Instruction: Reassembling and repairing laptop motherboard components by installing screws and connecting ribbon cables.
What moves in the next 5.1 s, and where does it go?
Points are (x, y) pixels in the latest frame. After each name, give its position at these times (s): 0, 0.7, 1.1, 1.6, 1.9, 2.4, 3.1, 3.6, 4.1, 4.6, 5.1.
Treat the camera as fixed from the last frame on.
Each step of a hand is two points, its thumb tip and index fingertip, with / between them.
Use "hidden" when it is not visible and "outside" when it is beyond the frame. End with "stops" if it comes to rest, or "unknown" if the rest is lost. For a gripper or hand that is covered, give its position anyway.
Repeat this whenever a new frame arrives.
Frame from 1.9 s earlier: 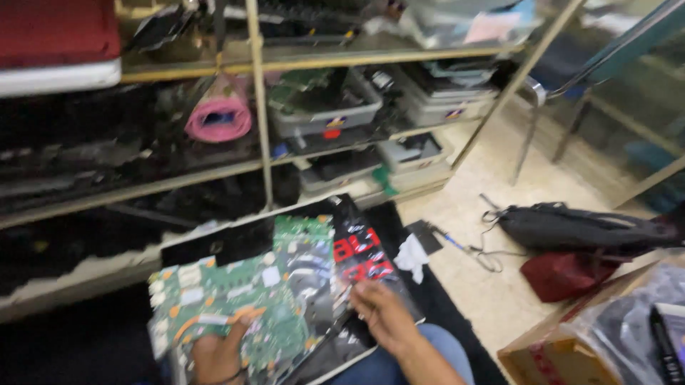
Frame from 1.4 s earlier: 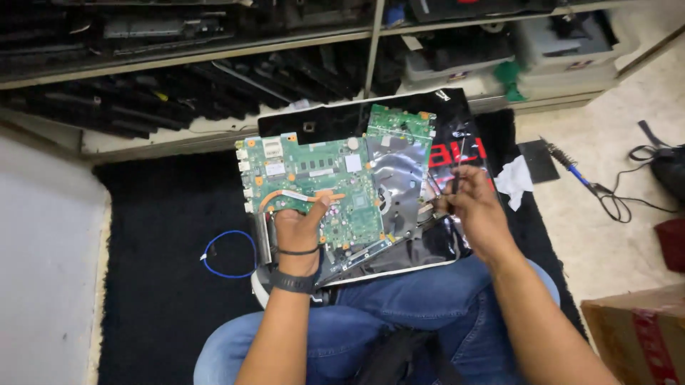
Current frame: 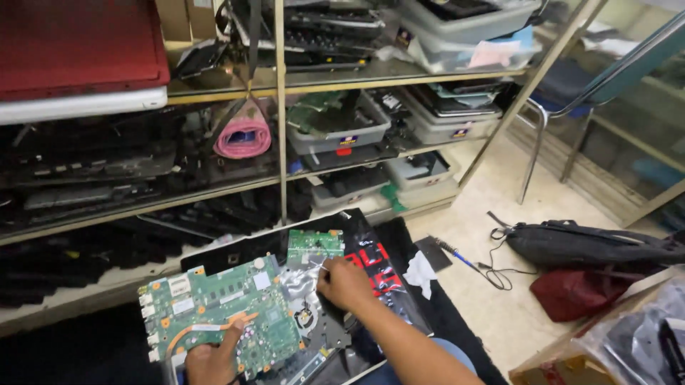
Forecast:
green laptop motherboard with copper heat pipe: (219, 315) (219, 315) (225, 314) (240, 278) (247, 258) (251, 272) (259, 276) stops
left hand: (238, 320)/(212, 362) (240, 323)/(218, 362) (244, 322)/(221, 360) (261, 280)/(256, 277) (260, 269)/(233, 309) (268, 284)/(247, 330) (273, 284)/(254, 329) (279, 284)/(255, 326) (270, 282)/(244, 325) (275, 284)/(252, 325) (274, 285)/(253, 328)
right hand: (321, 282)/(325, 278) (325, 281)/(333, 278) (329, 286)/(327, 282) (308, 245)/(306, 240) (322, 231)/(321, 234) (304, 275)/(298, 268) (289, 284)/(281, 278) (291, 286)/(283, 281) (288, 285)/(279, 281) stops

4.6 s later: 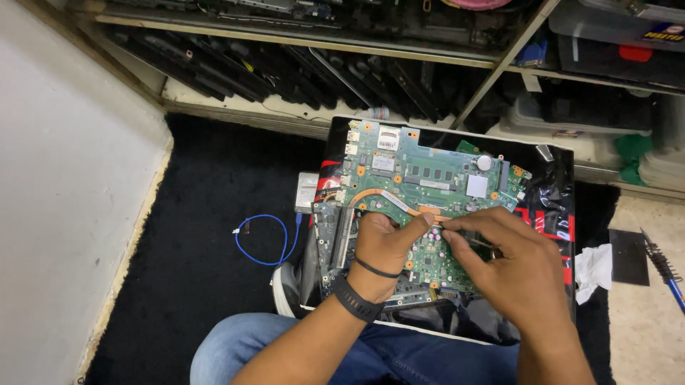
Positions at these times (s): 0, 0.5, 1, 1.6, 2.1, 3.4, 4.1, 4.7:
green laptop motherboard with copper heat pipe: (417, 202) (417, 199) (416, 198) (414, 196) (420, 201) (416, 200) (417, 197) (406, 194)
black-handled precision screwdriver: hidden hidden hidden hidden hidden (579, 249) (531, 248) (521, 277)
right hand: (449, 236)/(447, 227) (450, 234)/(448, 227) (450, 235)/(446, 223) (469, 248)/(480, 218) (591, 242)/(591, 193) (589, 251)/(573, 240) (541, 255)/(539, 240) (510, 286)/(509, 267)

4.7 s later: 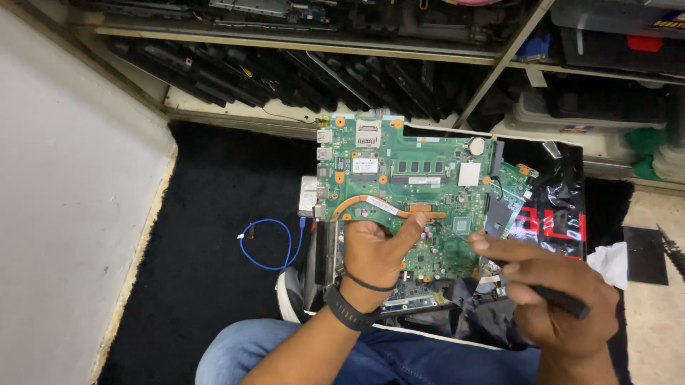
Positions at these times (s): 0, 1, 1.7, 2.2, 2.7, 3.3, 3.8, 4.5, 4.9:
green laptop motherboard with copper heat pipe: (405, 195) (367, 186) (359, 192) (389, 215) (360, 203) (351, 202) (355, 196) (385, 183) (382, 179)
black-handled precision screwdriver: (524, 280) (492, 253) (476, 245) (486, 257) (479, 263) (476, 262) (475, 265) (613, 200) (533, 222)
left hand: (420, 218)/(379, 258) (394, 215)/(367, 263) (385, 222)/(385, 213) (409, 227)/(375, 211) (388, 233)/(386, 222) (383, 233)/(384, 222) (386, 228)/(375, 229) (397, 205)/(357, 248) (391, 198)/(351, 245)
right hand: (513, 289)/(511, 269) (479, 263)/(507, 246) (488, 259)/(489, 254) (500, 271)/(506, 256) (461, 276)/(481, 240) (467, 270)/(483, 258) (462, 267)/(473, 256) (610, 215)/(616, 196) (527, 229)/(522, 226)

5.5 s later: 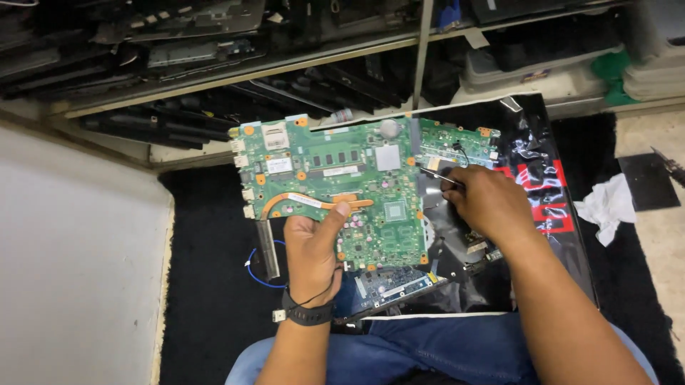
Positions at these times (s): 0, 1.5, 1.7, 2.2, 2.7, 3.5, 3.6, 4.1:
green laptop motherboard with copper heat pipe: (332, 190) (383, 202) (381, 201) (382, 202) (378, 200) (388, 201) stops
black-handled precision screwdriver: (454, 183) (436, 217) (434, 217) (439, 216) (484, 176) (532, 212) (507, 213) (476, 212)
left hand: (350, 206)/(317, 253) (398, 222)/(354, 258) (395, 221)/(353, 255) (395, 219)/(353, 256) (384, 213)/(343, 249) (399, 218)/(352, 253) (403, 219)/(356, 254) (407, 222)/(359, 254)
right hand: (452, 197)/(450, 190) (433, 209)/(412, 203) (431, 206)/(410, 200) (430, 209)/(407, 199) (491, 191)/(476, 162) (569, 201)/(579, 182) (544, 203)/(578, 187) (502, 206)/(537, 192)

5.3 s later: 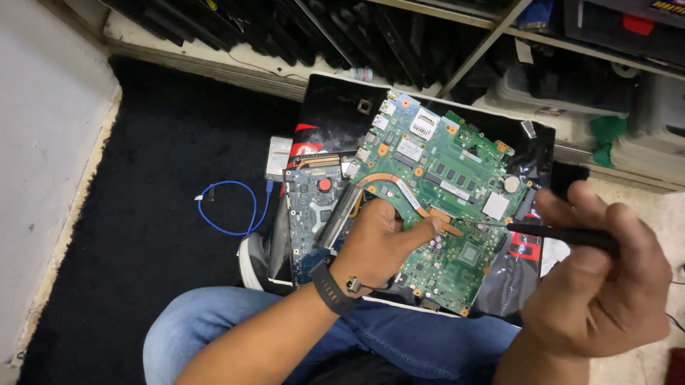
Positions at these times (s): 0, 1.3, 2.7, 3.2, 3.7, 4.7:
green laptop motherboard with copper heat pipe: (430, 198) (431, 197) (331, 124) (336, 130) (378, 152) (423, 192)
black-handled precision screwdriver: (541, 230) (530, 234) hidden (465, 185) (523, 188) (441, 238)
left hand: (442, 223)/(384, 243) (436, 219)/(381, 242) (322, 146)/(311, 181) (324, 151)/(311, 186) (361, 173)/(349, 208) (399, 228)/(410, 228)
right hand: (587, 255)/(620, 214) (553, 235)/(574, 221) (529, 181)/(554, 184) (455, 203)/(459, 188) (503, 186)/(497, 181) (456, 225)/(428, 212)

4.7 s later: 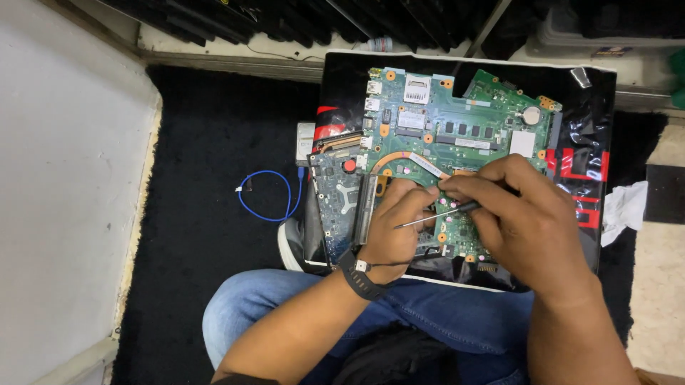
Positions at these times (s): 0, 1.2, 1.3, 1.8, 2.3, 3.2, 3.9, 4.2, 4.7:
green laptop motherboard with copper heat pipe: (449, 160) (467, 178) (464, 176) (462, 172) (465, 170) (461, 167) (463, 169) stops
black-handled precision screwdriver: (466, 207) (477, 218) (483, 216) (475, 213) (477, 212) (551, 192) (635, 194) (606, 201) (591, 193)
left hand: (426, 201)/(438, 199) (435, 217)/(437, 224) (434, 219)/(441, 219) (432, 212)/(441, 216) (442, 202)/(426, 212) (437, 197)/(422, 206) (440, 198)/(421, 210) stops
right hand: (484, 193)/(449, 181) (496, 211)/(466, 204) (499, 207)/(468, 199) (491, 201)/(465, 192) (488, 196)/(468, 188) (533, 205)/(548, 170) outside (620, 194)/outside (585, 194)/(645, 160)

